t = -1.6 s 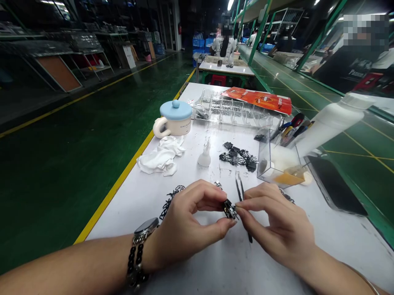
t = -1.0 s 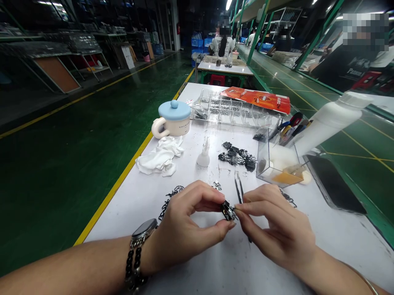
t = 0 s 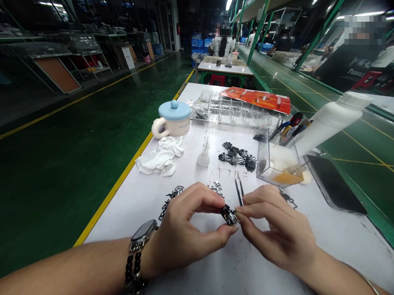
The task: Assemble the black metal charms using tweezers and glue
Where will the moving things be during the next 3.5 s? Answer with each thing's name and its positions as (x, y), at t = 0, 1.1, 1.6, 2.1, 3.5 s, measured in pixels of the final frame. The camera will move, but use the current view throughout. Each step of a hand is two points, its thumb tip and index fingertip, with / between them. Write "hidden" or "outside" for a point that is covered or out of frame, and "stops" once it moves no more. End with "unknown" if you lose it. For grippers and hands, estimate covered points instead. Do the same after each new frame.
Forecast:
black and silver metal charm: (229, 216) (229, 216) (230, 218) (231, 219) (227, 208)

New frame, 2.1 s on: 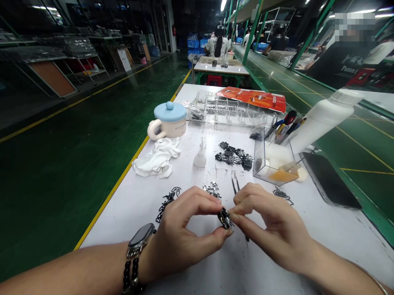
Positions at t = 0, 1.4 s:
black and silver metal charm: (225, 219) (221, 208)
left hand: (225, 230)/(226, 216) (223, 225)/(221, 204)

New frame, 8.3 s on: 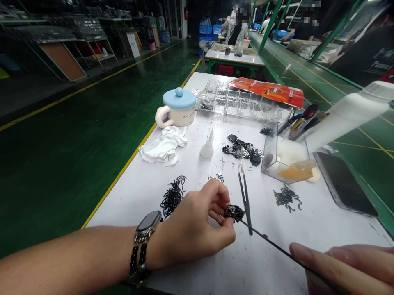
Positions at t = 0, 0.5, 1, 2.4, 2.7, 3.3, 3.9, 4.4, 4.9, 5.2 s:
black and silver metal charm: (234, 213) (234, 211) (235, 208) (242, 217) (241, 216) (248, 215) (239, 208) outside (246, 292) (249, 264)
left hand: (229, 223)/(229, 209) (229, 222)/(228, 208) (235, 209)/(222, 194) (249, 218)/(222, 203) (248, 217)/(226, 200) (246, 216)/(232, 203) (240, 213)/(229, 196) outside outside (249, 293)/(259, 252)

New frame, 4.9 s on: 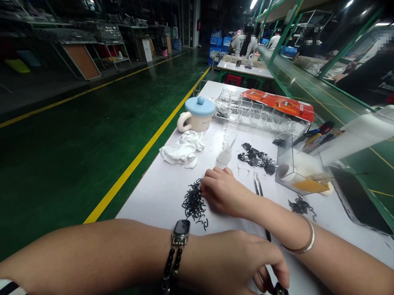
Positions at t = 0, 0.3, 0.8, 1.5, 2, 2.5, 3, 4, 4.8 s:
black and silver metal charm: (279, 290) (283, 263) (276, 227) (281, 232) (284, 240) (290, 253) (292, 262) (295, 283) (294, 272)
small curved black metal piece: hidden (253, 181) (284, 225) (289, 230) hidden hidden hidden hidden hidden
left hand: outside (288, 288)/(291, 253) (282, 246)/(278, 213) (290, 252)/(284, 221) (291, 258)/(287, 228) (294, 272)/(294, 239) (294, 290)/(298, 255) outside/(293, 271) (292, 290)/(300, 269)
right hand: (206, 191)/(207, 194) (260, 183)/(258, 188) (297, 227)/(296, 231) (305, 227)/(297, 229) (300, 231)/(294, 232) (309, 239)/(300, 243) (295, 255)/(288, 243) (301, 276)/(295, 272) (296, 268)/(281, 265)

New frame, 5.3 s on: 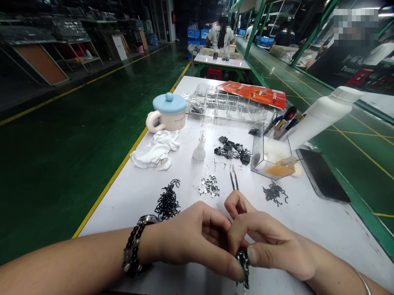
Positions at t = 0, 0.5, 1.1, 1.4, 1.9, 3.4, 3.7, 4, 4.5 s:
black and silver metal charm: (243, 266) (243, 255) (236, 232) (235, 221) (235, 217) (233, 212) stops
small curved black metal piece: hidden hidden hidden (281, 215) (245, 225) hidden hidden hidden hidden
left hand: outside/(244, 260) (239, 262)/(253, 237) (236, 236)/(247, 221) (237, 227)/(244, 212) (236, 220)/(241, 206) (236, 215)/(238, 201) (236, 212)/(239, 200) stops
right hand: (246, 262)/(234, 261) (284, 224)/(276, 214) (285, 200)/(284, 202) (295, 210)/(294, 212) (257, 222)/(250, 224) (246, 215)/(246, 226) (247, 212)/(247, 223) (248, 213)/(248, 223) (250, 218)/(246, 221)

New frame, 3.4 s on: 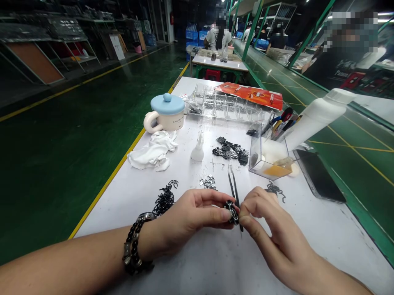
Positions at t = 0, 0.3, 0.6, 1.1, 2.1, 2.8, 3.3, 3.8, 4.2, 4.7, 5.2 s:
black and silver metal charm: (231, 213) (232, 213) (232, 211) (232, 211) (238, 217) (233, 228) (231, 216) (233, 212) (227, 212) (220, 207) (223, 212)
black tweezers: (236, 197) (236, 197) (236, 197) (236, 197) (236, 197) (236, 197) (236, 197) (236, 197) (236, 197) (260, 197) (264, 225)
left hand: (235, 216)/(236, 202) (235, 213)/(238, 201) (235, 212)/(238, 202) (235, 212)/(238, 200) (234, 239)/(242, 202) (221, 227)/(237, 223) (220, 218)/(233, 215) (227, 223)/(237, 219) (219, 213)/(230, 208) (211, 209)/(223, 203) (216, 211)/(223, 207)
right hand: (245, 216)/(245, 227) (246, 213)/(246, 224) (246, 214)/(246, 225) (249, 219)/(245, 223) (245, 224)/(237, 209) (237, 227)/(231, 218) (229, 223)/(224, 208) (228, 218)/(224, 210) (245, 189)/(231, 181) (256, 195)/(247, 190) (260, 227)/(253, 221)

